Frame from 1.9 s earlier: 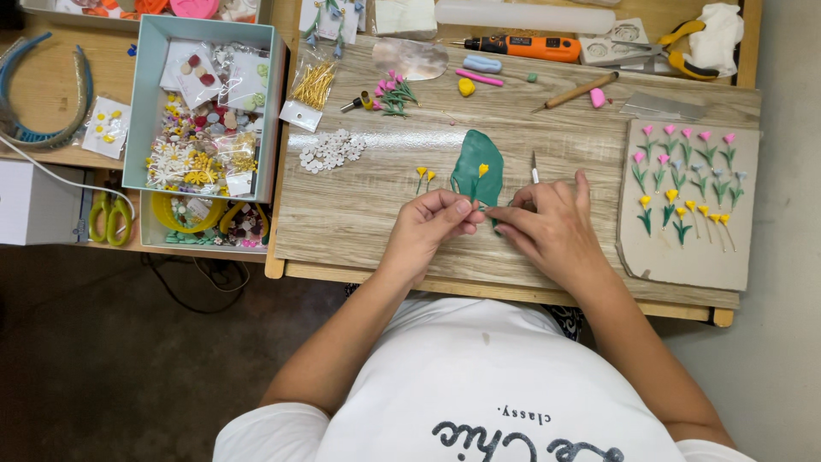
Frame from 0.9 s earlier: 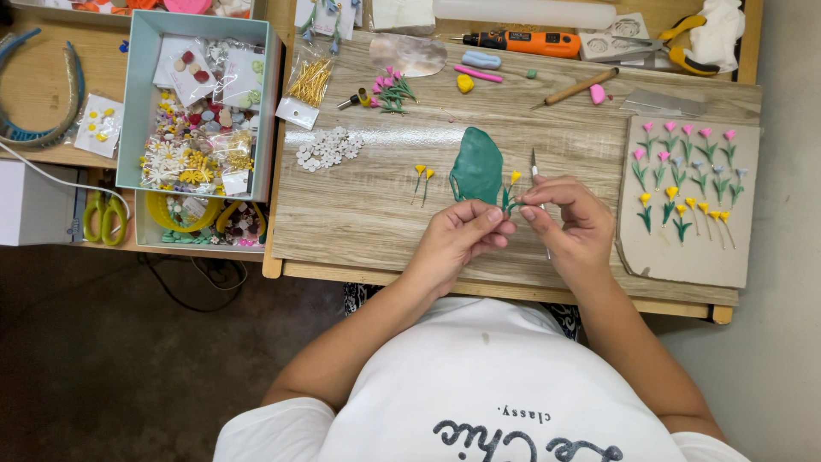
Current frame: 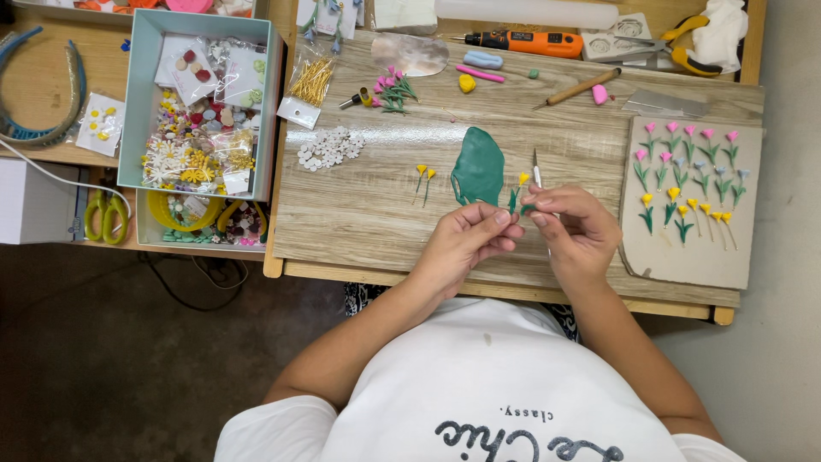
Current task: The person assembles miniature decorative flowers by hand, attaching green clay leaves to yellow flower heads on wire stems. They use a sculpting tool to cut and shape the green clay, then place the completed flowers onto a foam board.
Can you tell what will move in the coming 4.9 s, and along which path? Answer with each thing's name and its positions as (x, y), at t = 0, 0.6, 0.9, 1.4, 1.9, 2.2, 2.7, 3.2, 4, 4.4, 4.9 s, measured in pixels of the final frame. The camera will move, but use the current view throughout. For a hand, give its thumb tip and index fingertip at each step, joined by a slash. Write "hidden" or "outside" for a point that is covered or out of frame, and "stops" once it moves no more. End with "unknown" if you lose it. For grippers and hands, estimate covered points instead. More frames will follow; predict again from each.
yellow clay tulip on wire stem: (517, 193) (519, 192) (520, 194) (522, 195) (521, 203) (529, 213) (543, 248) (526, 217) (530, 223) (530, 230) (506, 215)
small green clay leaf: (527, 209) (526, 209) (526, 213) (527, 213) (531, 218) (537, 224) (548, 259) (513, 229) (513, 231) (514, 236) (499, 226)
left hand: (507, 214)/(513, 218) (508, 215)/(514, 218) (509, 216)/(515, 219) (512, 218)/(517, 221) (516, 229)/(518, 221) (519, 239)/(522, 229) (530, 262)/(532, 254) (517, 237)/(526, 238) (507, 242)/(516, 244) (511, 253)/(524, 247) (509, 239)/(509, 233)
right hand: (531, 212)/(540, 207) (524, 212)/(537, 204) (528, 212)/(535, 202) (524, 211)/(532, 199) (525, 221)/(570, 176) (528, 230)/(582, 173) (540, 262)/(589, 175) (533, 248)/(521, 205) (515, 245)/(502, 215) (511, 255)/(506, 215) (522, 248)/(526, 214)

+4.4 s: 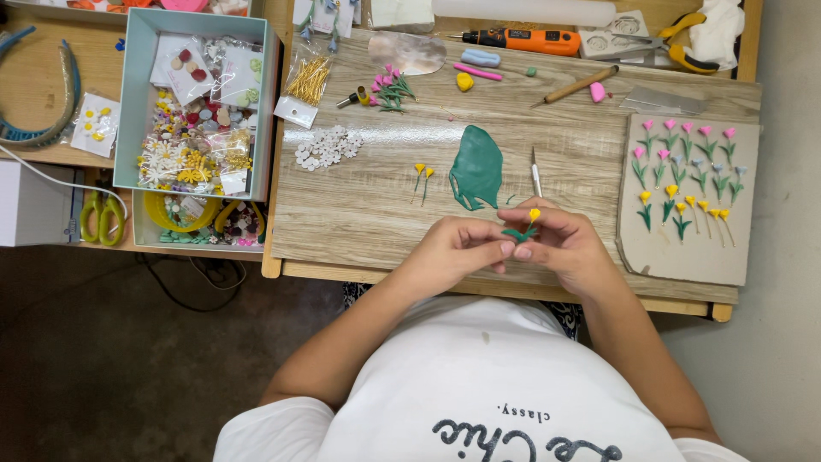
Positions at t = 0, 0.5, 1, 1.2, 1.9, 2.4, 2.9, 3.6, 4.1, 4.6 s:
yellow clay tulip on wire stem: (529, 227) (505, 212) (511, 215) (512, 216) (512, 220) (513, 220) (520, 230) (510, 229) (511, 213) (505, 199)
small green clay leaf: (512, 234) (497, 224) (520, 225) (521, 226) (518, 229) (518, 227) hidden hidden hidden hidden
left hand: (510, 250)/(522, 245) (507, 236)/(507, 230) (507, 240)/(504, 236) (510, 242)/(504, 238) (512, 249)/(508, 246) (512, 248)/(507, 247) (507, 249)/(506, 246) (512, 247)/(527, 237) (510, 237)/(520, 224) (511, 226)/(522, 211)
right hand: (510, 252)/(504, 213) (521, 245)/(524, 211) (517, 239)/(529, 218) (522, 230)/(527, 210) (519, 232)/(526, 222) (528, 228)/(534, 209) (511, 249)/(486, 214) (510, 229)/(498, 211) (521, 218)/(520, 198) (525, 205)/(532, 203)

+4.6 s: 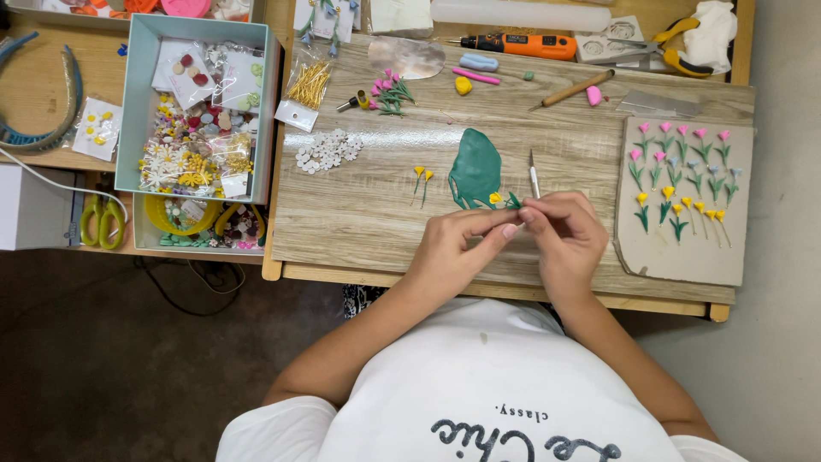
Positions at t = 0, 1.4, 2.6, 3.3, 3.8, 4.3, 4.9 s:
yellow clay tulip on wire stem: (504, 201) (525, 174) (522, 172) (517, 170) (512, 174) (502, 183) (519, 185)
left hand: (511, 227)/(522, 213) (520, 244)/(513, 177) (508, 234)/(508, 176) (501, 228)/(508, 177) (493, 217)/(509, 181) (487, 210)/(510, 196) (506, 218)/(514, 198)
right hand: (524, 207)/(531, 205) (528, 226)/(522, 175) (518, 231)/(522, 172) (514, 233)/(520, 173) (525, 214)/(524, 174) (522, 202)/(529, 183) (528, 201)/(523, 201)

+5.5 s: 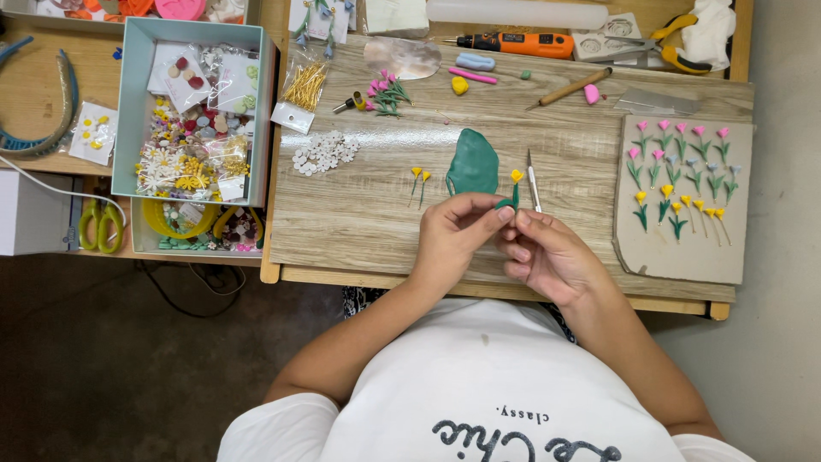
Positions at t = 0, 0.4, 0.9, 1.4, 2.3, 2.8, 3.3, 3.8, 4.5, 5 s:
right hand: (518, 214)/(503, 221) (513, 217)/(503, 224) (514, 221)/(505, 225) (515, 220)/(506, 225) (515, 222)/(505, 230) (515, 219)/(505, 225) (514, 220)/(509, 224) (514, 220)/(508, 224) (517, 218)/(508, 224) (523, 211)/(525, 200)

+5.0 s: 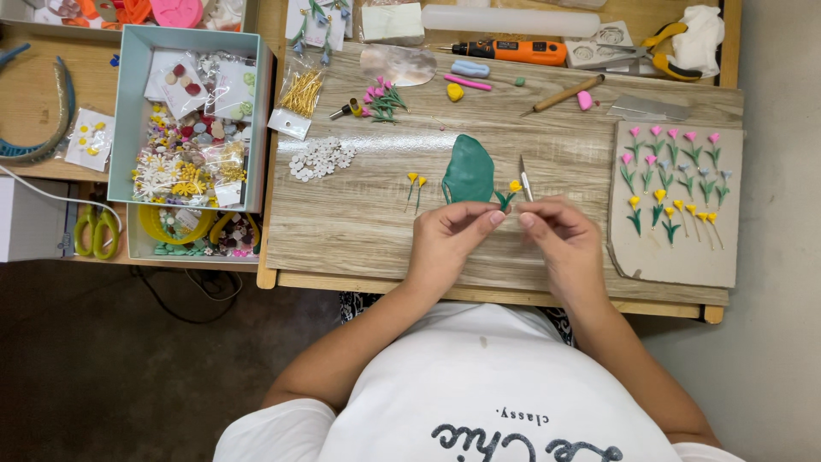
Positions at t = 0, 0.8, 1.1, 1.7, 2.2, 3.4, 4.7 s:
left hand: (500, 215)/(502, 209) (510, 227)/(512, 221) (510, 228)/(513, 222) (497, 214)/(505, 208) (504, 219)/(511, 215) (512, 228)/(517, 225) (504, 222)/(514, 215)
right hand: (518, 215)/(521, 205) (521, 220)/(524, 210) (521, 220)/(532, 203) (513, 229)/(506, 223) (511, 225)/(509, 224) (508, 236)/(506, 231) (511, 232)/(510, 232)

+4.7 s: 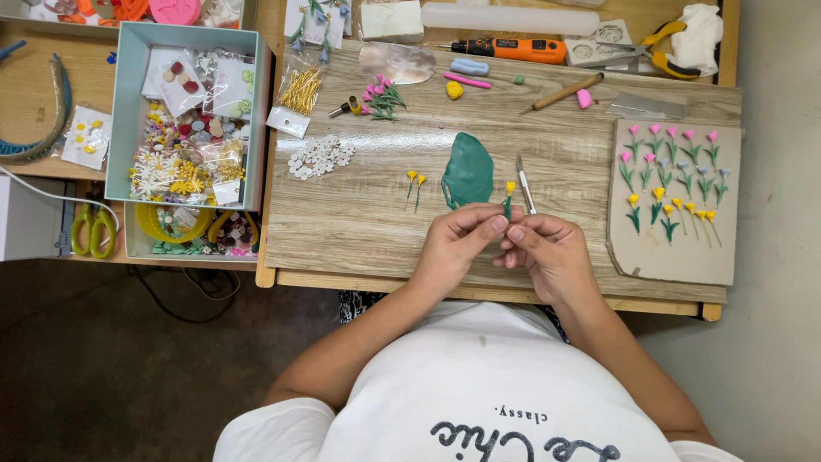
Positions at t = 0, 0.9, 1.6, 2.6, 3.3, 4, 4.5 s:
yellow clay tulip on wire stem: (508, 201) (494, 197) (495, 202) (502, 210) (503, 208) (508, 207) (536, 195)
left hand: (504, 220)/(514, 213) (502, 213)/(502, 214) (504, 219)/(507, 225) (502, 220)/(512, 208) (501, 216)/(514, 208) (494, 213)/(510, 209) (522, 216)/(528, 197)
right hand: (511, 230)/(510, 230) (516, 225)/(519, 226) (511, 230)/(509, 235) (511, 232)/(507, 231) (513, 233)/(505, 232) (516, 231)/(511, 230) (538, 223)/(527, 225)

